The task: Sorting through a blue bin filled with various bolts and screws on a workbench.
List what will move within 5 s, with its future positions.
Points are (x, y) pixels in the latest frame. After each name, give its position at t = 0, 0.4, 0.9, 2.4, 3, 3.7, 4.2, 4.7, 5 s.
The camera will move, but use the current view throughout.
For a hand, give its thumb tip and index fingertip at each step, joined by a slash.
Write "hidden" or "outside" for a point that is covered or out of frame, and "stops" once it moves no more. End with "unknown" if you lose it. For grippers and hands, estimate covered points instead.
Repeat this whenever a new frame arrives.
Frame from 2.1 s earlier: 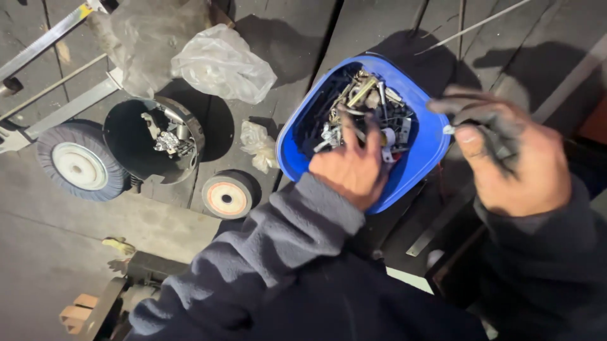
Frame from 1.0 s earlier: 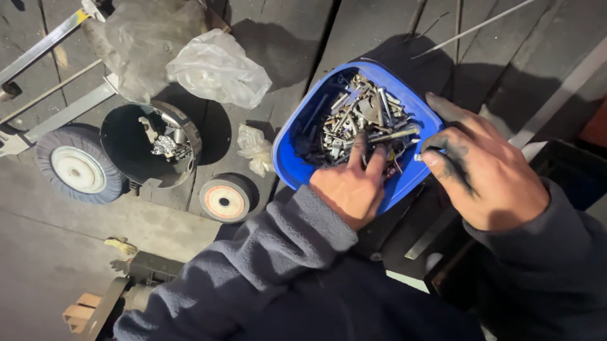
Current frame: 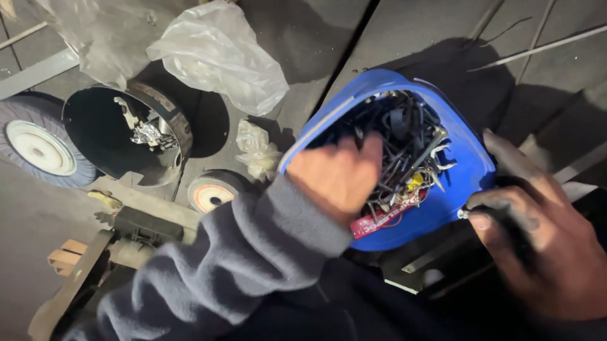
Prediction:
blue plastic bin of screws and bolts: (389, 159) (389, 158) (396, 162) (405, 168) stops
grey ribbed wall plug: (464, 214) (464, 212) (472, 212) (493, 274) (515, 276) (535, 252) (560, 264) (557, 246) (506, 263)
left hand: (369, 162)/(371, 138) (363, 178)/(365, 151) (370, 145)/(372, 133) (451, 276)/(439, 257) (423, 268)/(414, 253) (368, 170)/(373, 152) (381, 118)/(372, 116) (398, 180)/(404, 148) (420, 258)/(429, 254)
right hand: (474, 217)/(473, 200) (475, 214)/(479, 199) (486, 221)/(494, 202) (476, 277)/(510, 272) (495, 276)/(543, 276) (528, 259)/(566, 249) (539, 266)/(586, 263) (538, 256)/(582, 242) (493, 264)/(527, 265)

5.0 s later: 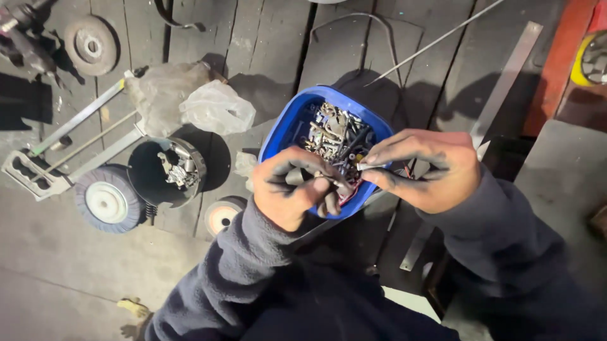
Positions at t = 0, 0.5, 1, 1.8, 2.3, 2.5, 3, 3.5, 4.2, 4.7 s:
grey ribbed wall plug: (371, 166) (372, 171) (367, 171) (364, 174) (369, 173) (369, 173) (366, 176) (372, 181) (369, 182) (368, 188)
slim steel screw: (332, 179) (351, 173) (351, 171) (350, 175) (345, 175) (345, 176) (348, 178) (353, 182) (348, 182) (349, 187)
left hand: (323, 181)/(326, 176) (350, 181)/(351, 168) (348, 180)/(347, 165) (349, 188)/(346, 162) (339, 187)/(332, 170) (338, 188)/(330, 171) (344, 194)/(338, 171) (340, 199)/(341, 170) (340, 195)/(339, 172) (341, 198)/(338, 179)
right hand: (369, 173)/(377, 159) (363, 179)/(372, 156) (363, 178)/(370, 159) (367, 182)/(371, 166) (368, 181)/(375, 164) (369, 178)/(377, 163) (372, 174)/(373, 165) (367, 188)/(369, 172) (364, 190)/(365, 170) (368, 195)/(369, 179)

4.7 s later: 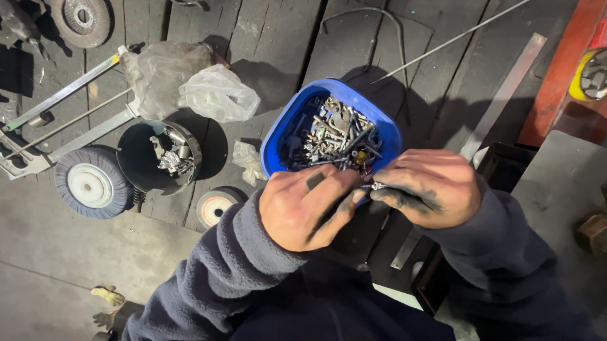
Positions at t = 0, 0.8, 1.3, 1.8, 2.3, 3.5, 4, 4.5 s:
blue plastic bin of screws and bolts: (331, 143) (331, 143) (331, 143) (331, 143) (328, 151) (350, 171) (340, 172) (356, 149)
grey ribbed wall plug: (379, 186) (366, 198) (370, 210) (329, 220) (253, 193) (264, 193) (249, 189) (244, 183)
left hand: (355, 198)/(354, 177) (301, 203)/(286, 194) (310, 175)/(295, 173) (330, 226)/(320, 205) (243, 196)/(257, 197) (260, 198)/(263, 194) (246, 191)/(250, 189) (239, 187)/(242, 188)
right hand: (378, 193)/(382, 177) (373, 208)/(362, 192) (380, 221)/(368, 200) (371, 239)/(347, 213) (351, 111)/(368, 90) (331, 199)/(349, 180) (292, 191)/(300, 161) (308, 186)/(317, 146)

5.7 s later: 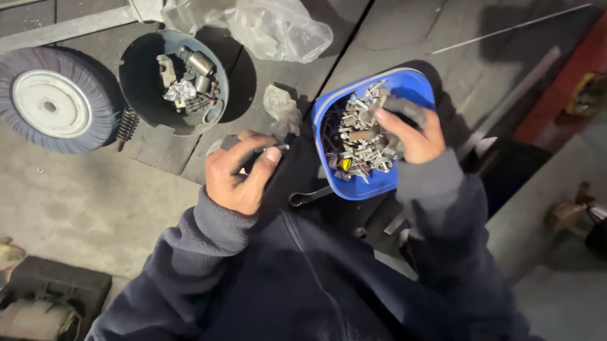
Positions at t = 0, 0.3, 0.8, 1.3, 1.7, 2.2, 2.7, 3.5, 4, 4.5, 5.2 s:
grey ribbed wall plug: (279, 148) (322, 172) (394, 205) (420, 206) (447, 260) (425, 227) (420, 229) (437, 231) (448, 254) (442, 254) (452, 254)
long brass screw: hidden (403, 172) (424, 204) (435, 241) (444, 239) (439, 230) (434, 248) (447, 230) (454, 234) (450, 236) (450, 227)
left hand: (274, 152)/(277, 147) (327, 178)/(331, 163) (387, 213)/(384, 202) (412, 220)/(423, 193) (437, 268)/(440, 246) (414, 232)/(433, 208) (415, 239)/(414, 219) (423, 246)/(424, 225) (431, 265)/(438, 244) (419, 264)/(433, 248) (417, 267)/(443, 247)
right hand: (382, 114)/(372, 111) (405, 182)/(391, 165) (424, 215)/(426, 202) (443, 240)/(464, 231) (446, 245)/(460, 235) (445, 244)/(468, 232) (445, 246)/(462, 238) (451, 237)/(477, 236) (449, 238)/(475, 238) (440, 238)/(469, 243) (439, 233)/(466, 232)

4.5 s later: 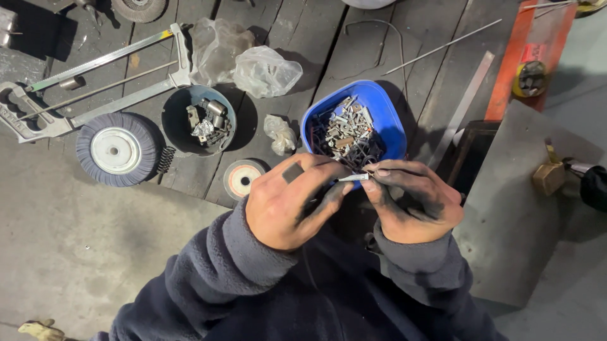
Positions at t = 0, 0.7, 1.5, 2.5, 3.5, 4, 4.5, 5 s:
grey ribbed wall plug: (354, 177) (357, 173) (343, 174) (333, 186) (323, 203) hidden hidden hidden
long brass screw: (371, 173) (371, 168) (372, 167) (363, 183) (357, 207) (353, 202) (347, 211) hidden
left hand: (344, 193)/(341, 170) (342, 195)/(343, 164) (337, 194)/(329, 166) (329, 205)/(325, 179) (320, 213)/(319, 204) (345, 211)/(340, 197) (348, 223)/(341, 204) (338, 202)/(330, 202)
right hand: (366, 178)/(385, 173) (365, 176)/(384, 168) (382, 170)/(397, 163) (375, 186)/(383, 176) (375, 208)/(369, 204) (366, 214)/(363, 205) (361, 220)/(352, 206) (344, 210)/(340, 188)

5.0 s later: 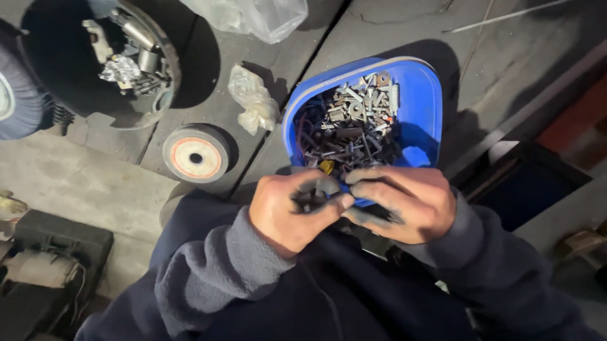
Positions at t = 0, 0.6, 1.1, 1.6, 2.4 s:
long brass screw: hidden hidden (291, 178) (282, 168) (351, 214)
left hand: (347, 203)/(337, 194) (331, 189)/(322, 194) (275, 170)/(274, 171) (281, 179)/(271, 177) (336, 246)/(335, 235)
right hand: (351, 211)/(357, 187) (344, 225)/(340, 209) (340, 88)/(345, 74) (358, 106)/(366, 94) (352, 236)/(371, 229)

